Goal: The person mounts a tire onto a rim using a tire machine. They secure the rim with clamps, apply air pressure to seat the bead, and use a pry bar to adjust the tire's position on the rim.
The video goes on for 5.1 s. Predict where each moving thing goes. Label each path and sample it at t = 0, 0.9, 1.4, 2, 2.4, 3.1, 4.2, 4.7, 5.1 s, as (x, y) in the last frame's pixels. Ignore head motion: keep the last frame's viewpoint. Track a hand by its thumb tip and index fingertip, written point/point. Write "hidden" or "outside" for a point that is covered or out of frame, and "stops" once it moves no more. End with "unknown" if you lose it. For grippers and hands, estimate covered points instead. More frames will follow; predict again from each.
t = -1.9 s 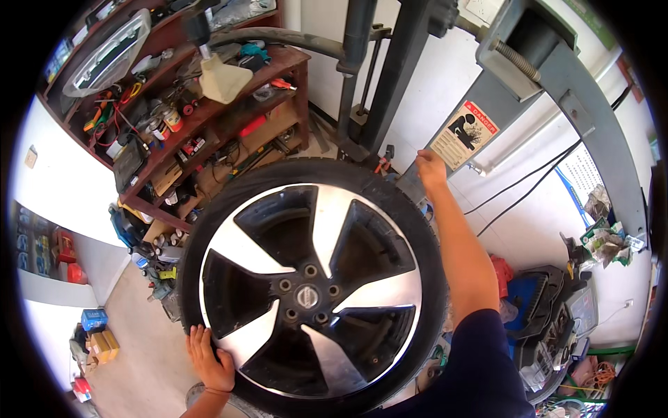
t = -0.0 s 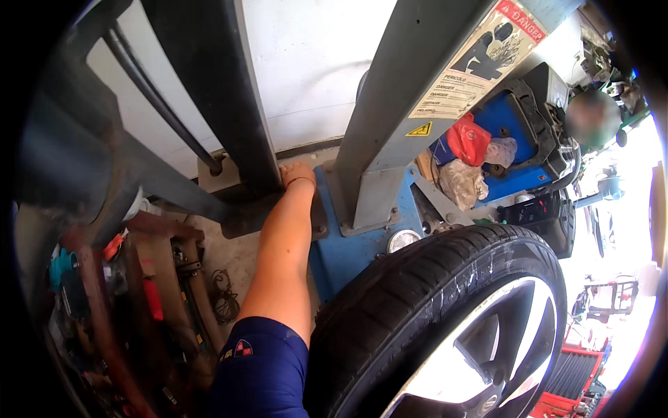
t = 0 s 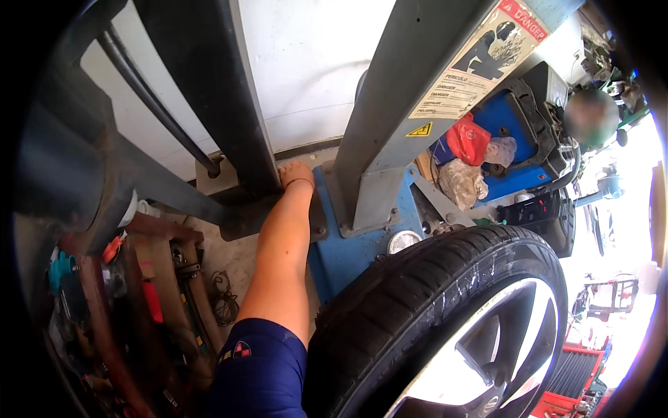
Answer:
digital tire inflator gun with orange coiled hose: hidden outside (260, 305) hidden hidden outside outside outside outside
left hand: (304, 172)/(301, 164) outside outside outside unknown
right hand: outside (424, 248)/(404, 242) (281, 323)/(298, 313) unknown

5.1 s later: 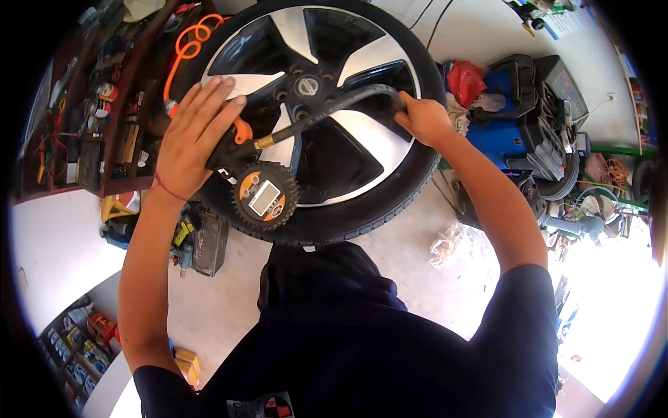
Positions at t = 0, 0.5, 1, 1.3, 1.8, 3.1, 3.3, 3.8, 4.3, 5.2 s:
digital tire inflator gun with orange coiled hose: (242, 167) (294, 118) (309, 106) (295, 100) (314, 118) (342, 66) (366, 55) (327, 37) (334, 44) (318, 53)
left hand: (229, 136)/(240, 96) (260, 121)/(270, 91) (278, 119)/(288, 88) (273, 105)/(279, 83) (285, 118)/(294, 92) (328, 37)/(344, 28) (348, 20)/(367, 14) (308, 1)/outside (306, 12)/outside (290, 31)/(315, 7)
right hand: (396, 116)/(401, 105) (418, 160)/(428, 151) (438, 201)/(447, 195) (439, 183)/(450, 177) (409, 172)/(421, 162) (439, 154)/(436, 149) (484, 126)/(485, 120) (405, 152)/(409, 150) (408, 156)/(412, 153) (416, 147)/(416, 143)

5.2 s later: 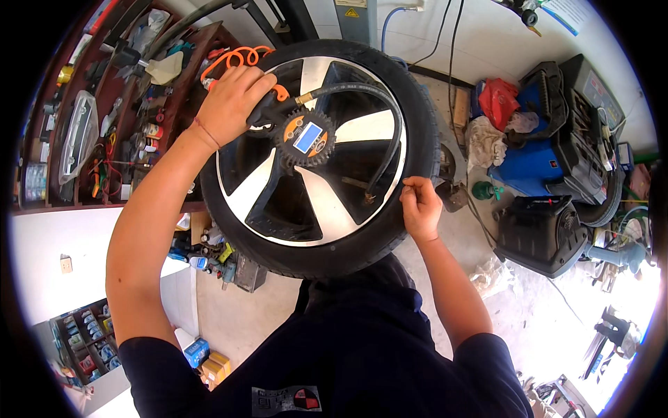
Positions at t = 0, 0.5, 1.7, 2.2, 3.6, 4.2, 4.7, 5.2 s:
digital tire inflator gun with orange coiled hose: (286, 117) (276, 135) (273, 144) (280, 147) (293, 153) (313, 145) (338, 131) (325, 110)
left hand: (261, 102)/(272, 78) (254, 124)/(260, 97) (247, 139)/(254, 117) (251, 139)/(262, 113) (256, 142)/(270, 123) (272, 141)/(280, 115) (288, 117)/(298, 103) (271, 84)/(282, 76)
right hand: (407, 187)/(407, 183) (370, 193)/(371, 183) (368, 199)/(374, 191) (363, 195)/(369, 187) (363, 196)/(371, 190) (365, 192)/(371, 186) (379, 188)/(383, 183) (377, 187)/(383, 181)

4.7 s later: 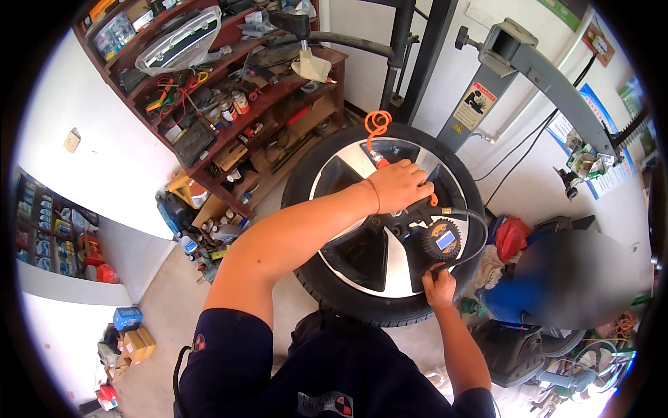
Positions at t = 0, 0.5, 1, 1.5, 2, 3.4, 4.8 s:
digital tire inflator gun with orange coiled hose: (430, 219) (433, 200) (424, 192) (428, 192) (428, 195) (432, 198) (429, 183)
left hand: (413, 192)/(425, 187) (420, 162)/(430, 162) (406, 156)/(424, 158) (406, 157)/(429, 158) (404, 159)/(427, 161) (406, 166)/(431, 167) (415, 152)/(432, 153)

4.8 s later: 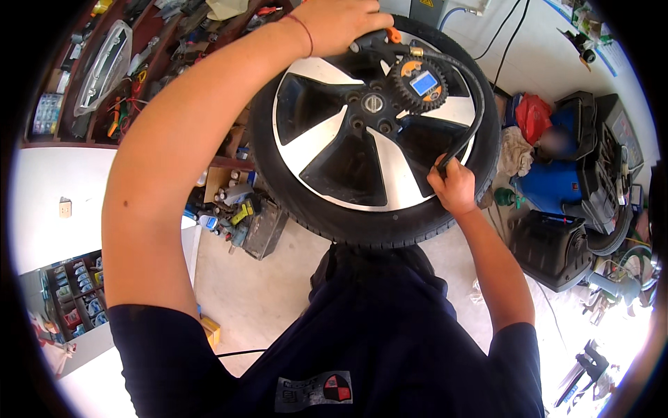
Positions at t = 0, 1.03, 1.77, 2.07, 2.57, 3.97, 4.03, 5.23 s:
digital tire inflator gun with orange coiled hose: (400, 61) (421, 88) (433, 91) (428, 93) (418, 97) (412, 102) stops
left hand: (362, 30)/(384, 24) (384, 59)/(400, 53) (396, 63)/(409, 54) (392, 64)/(407, 56) (383, 67)/(402, 60) (378, 71)/(399, 64) (380, 71)/(400, 65) (379, 78)/(404, 66)
right hand: (433, 168)/(439, 164) (434, 183)/(439, 175) (439, 179)/(445, 172) (438, 178)/(443, 172) (434, 180)/(440, 173) (429, 180)/(436, 172) stops

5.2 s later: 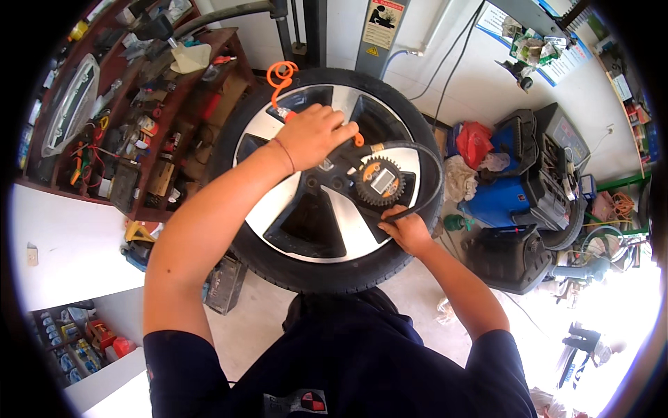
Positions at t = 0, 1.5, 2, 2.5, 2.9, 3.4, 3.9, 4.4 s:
digital tire inflator gun with orange coiled hose: (361, 162) (358, 173) (359, 173) (356, 175) (357, 174) (360, 173) stops
left hand: (330, 141)/(352, 129) (334, 145)/(354, 133) (336, 146)/(365, 130) (333, 146)/(361, 131) (336, 144)/(363, 126) (335, 151)/(352, 141) stops

